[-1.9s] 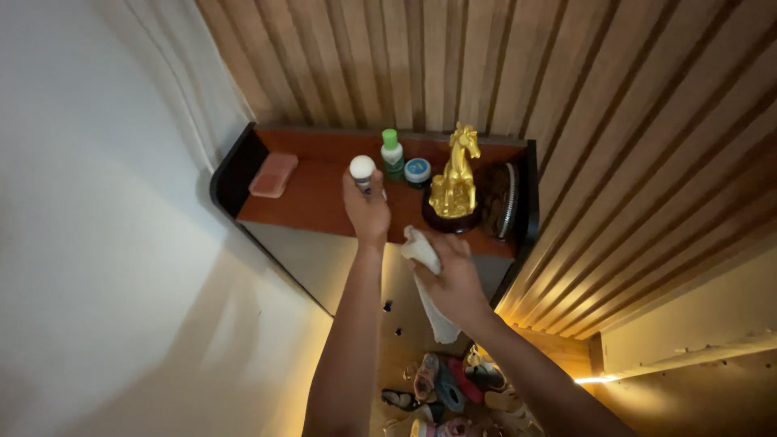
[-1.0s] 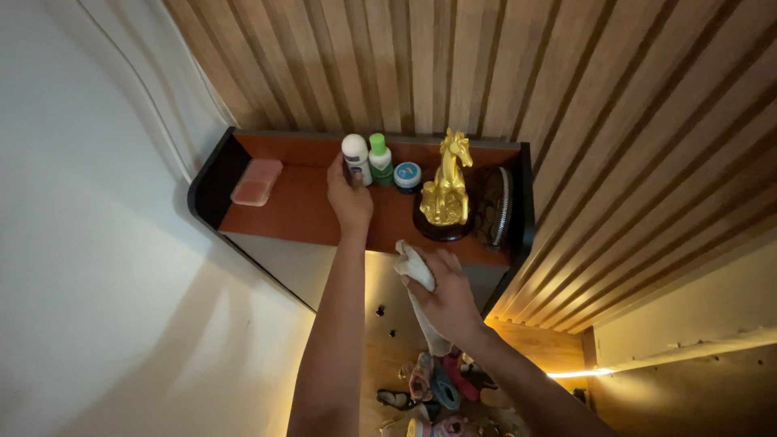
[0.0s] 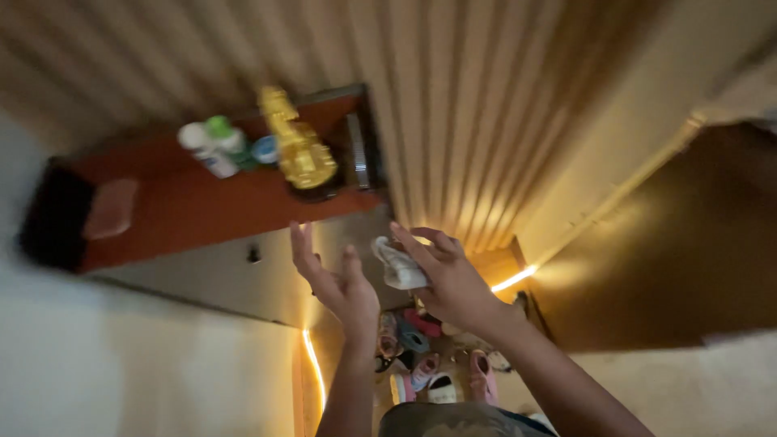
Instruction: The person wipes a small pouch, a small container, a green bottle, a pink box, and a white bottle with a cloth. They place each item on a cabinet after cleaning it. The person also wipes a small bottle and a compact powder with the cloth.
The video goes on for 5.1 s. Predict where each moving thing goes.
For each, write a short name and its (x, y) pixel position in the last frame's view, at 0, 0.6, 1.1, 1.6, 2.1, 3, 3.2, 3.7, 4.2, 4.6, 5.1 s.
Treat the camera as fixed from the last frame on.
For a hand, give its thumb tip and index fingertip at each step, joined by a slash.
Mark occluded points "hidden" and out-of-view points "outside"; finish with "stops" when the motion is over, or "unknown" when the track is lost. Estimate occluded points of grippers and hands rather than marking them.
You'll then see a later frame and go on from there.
off-white cleaning cloth: (399, 266) (711, 367) outside outside outside outside outside outside outside outside outside
left hand: (347, 245)/(301, 227) (679, 326)/(685, 311) outside outside outside outside outside outside outside outside outside
right hand: (416, 289)/(398, 225) (703, 394)/(727, 325) outside outside outside outside outside outside outside outside outside

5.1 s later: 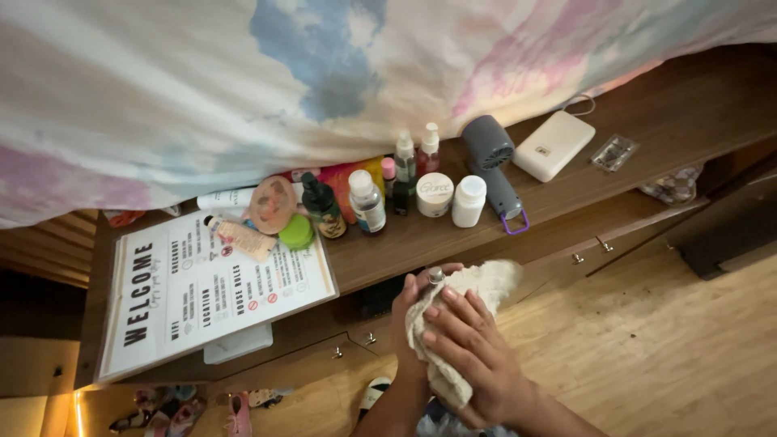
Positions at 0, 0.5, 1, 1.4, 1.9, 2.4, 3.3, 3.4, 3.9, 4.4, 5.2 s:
off-white cleaning cloth: (452, 325) (458, 323) (442, 343) (520, 328) (469, 352) (459, 345) (457, 342) (460, 335) (493, 330) (371, 372) outside
small square glass perfume bottle: (437, 295) (434, 288) (431, 290) (432, 285) (447, 290) (439, 290) (427, 293) (425, 293) (384, 309) (334, 337) outside
left hand: (407, 275)/(453, 271) (410, 273)/(449, 266) (393, 267)/(431, 266) (378, 268)/(412, 254) (429, 278)/(458, 289) (421, 280)/(450, 281) (405, 280)/(419, 275) (410, 284)/(422, 276) (340, 297)/(364, 263) (309, 333)/(346, 313) outside
right hand: (441, 370)/(436, 327) (473, 369)/(457, 300) (453, 387)/(437, 334) (565, 328)/(537, 302) (469, 367)/(469, 315) (463, 366)/(458, 314) (456, 361)/(464, 311) (456, 349)/(467, 295) (516, 317)/(496, 306) (395, 349)/(383, 303) outside

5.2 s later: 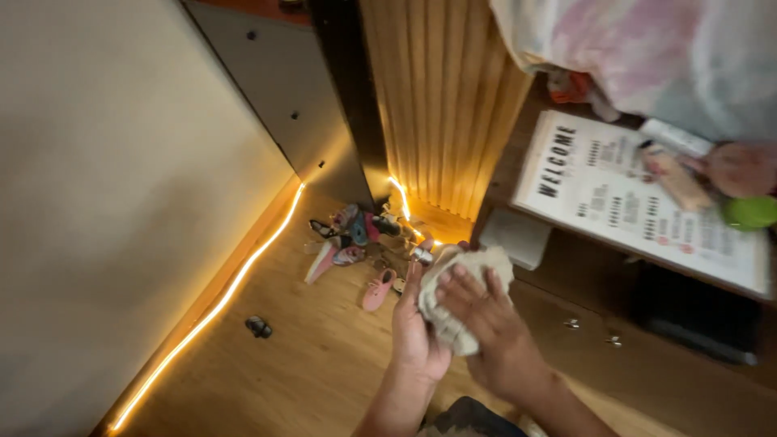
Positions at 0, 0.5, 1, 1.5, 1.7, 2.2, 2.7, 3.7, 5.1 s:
off-white cleaning cloth: (459, 295) (361, 274) (393, 233) (272, 192) (271, 168) (334, 176) (279, 88) (271, 46) (392, 226)
small square glass perfume bottle: (431, 261) (327, 240) (292, 222) (223, 148) (226, 142) (209, 98) (210, 5) outside outside
left hand: (413, 268)/(440, 251) (344, 258)/(354, 226) (298, 223)/(310, 218) (248, 165)/(263, 168) (259, 155)/(267, 158) (256, 118)/(245, 112) (265, 41)/(240, 13) (287, 2)/outside (406, 189)/(408, 194)
right hand: (463, 334)/(444, 291) (360, 304)/(347, 271) (405, 231)/(402, 228) (280, 200)/(268, 177) (273, 175)/(262, 156) (336, 165)/(341, 166) (278, 78)/(275, 51) (271, 21)/outside (405, 240)/(407, 231)

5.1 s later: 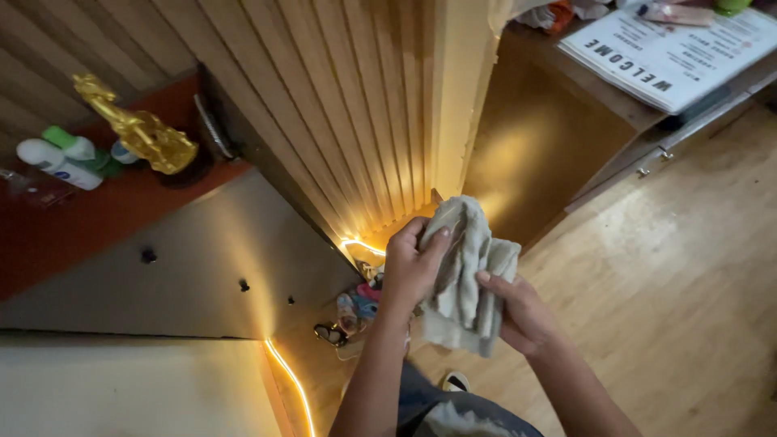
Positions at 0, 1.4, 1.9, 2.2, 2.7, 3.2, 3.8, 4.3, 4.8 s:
off-white cleaning cloth: (465, 273) (612, 81) (639, 64) (672, 44) (686, 46) (678, 26) (684, 47) (695, 11) (676, 25)
round peach powder compact: hidden outside outside outside outside outside outside outside (691, 15)
left hand: (447, 231)/(447, 233) (601, 31)/(588, 12) (606, 11)/outside (628, 55)/outside outside (610, 38)/(610, 3) (614, 49)/(622, 5) (591, 82)/(597, 59) (653, 28)/(588, 32)
right hand: (490, 270)/(469, 263) (611, 94)/(597, 85) (649, 60)/(649, 46) (691, 44)/(672, 19) (705, 46)/(682, 39) (689, 86)/(682, 36) (692, 81)/(676, 45) (702, 31)/(684, 5) (650, 43)/(639, 20)

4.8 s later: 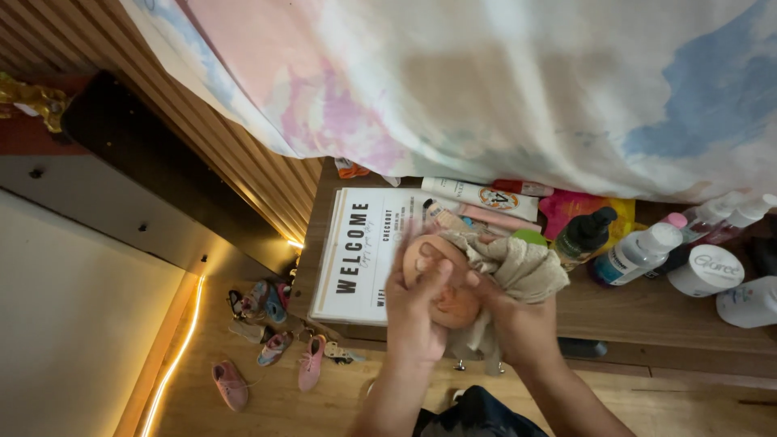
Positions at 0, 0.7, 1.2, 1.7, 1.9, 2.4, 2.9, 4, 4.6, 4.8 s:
off-white cleaning cloth: (515, 277) (467, 339) (484, 335) (494, 331) (506, 317) (494, 334) (496, 324) (501, 307) (512, 316) (504, 302)
round peach powder compact: (439, 280) (431, 283) (454, 286) (459, 295) (463, 302) (451, 298) (450, 297) (456, 319) (421, 268) (454, 273)
left hand: (442, 264)/(418, 222) (389, 268)/(415, 231) (421, 275)/(449, 240) (426, 293)/(478, 252) (430, 301)/(485, 276) (418, 302)/(483, 266) (429, 300)/(485, 280) (448, 266)/(460, 270) (389, 255)/(403, 246) (438, 269)/(436, 262)
right hand: (472, 276)/(482, 244) (461, 397)/(448, 331) (466, 376)/(463, 335) (481, 379)/(474, 333) (493, 330)/(484, 298) (490, 373)/(472, 329) (481, 353)/(467, 316) (492, 314)/(478, 271) (497, 328)/(498, 291) (499, 300)/(506, 258)

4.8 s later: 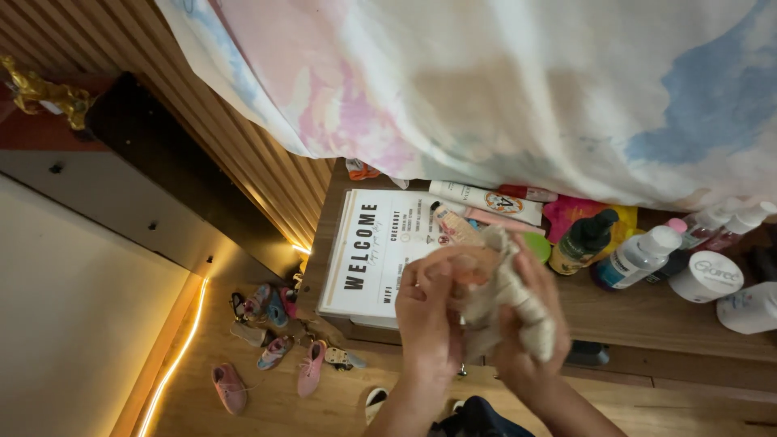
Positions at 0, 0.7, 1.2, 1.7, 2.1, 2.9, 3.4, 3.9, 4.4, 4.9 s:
off-white cleaning cloth: (507, 297) (523, 344) (549, 302) (519, 323) (490, 327) (507, 306) (478, 303) (374, 338) (271, 329) (228, 295)
round peach powder compact: (459, 269) (445, 254) (458, 271) (448, 263) (480, 264) (484, 276) (441, 279) (318, 294) (182, 298) (149, 271)
left hand: (442, 266)/(441, 260) (426, 256)/(435, 238) (460, 272)/(443, 254) (450, 270)/(432, 248) (426, 297)/(466, 238) (463, 293)/(489, 255) (433, 285)/(431, 256) (296, 296)/(297, 270) (171, 304)/(170, 281) (162, 292)/(138, 257)
right hand: (502, 295)/(510, 255) (525, 326)/(509, 320) (572, 276)/(563, 251) (512, 330)/(506, 296) (480, 342)/(477, 313) (480, 329)/(483, 301) (461, 302)/(467, 249) (350, 335)/(359, 289) (257, 315)/(268, 294) (220, 272)/(227, 258)

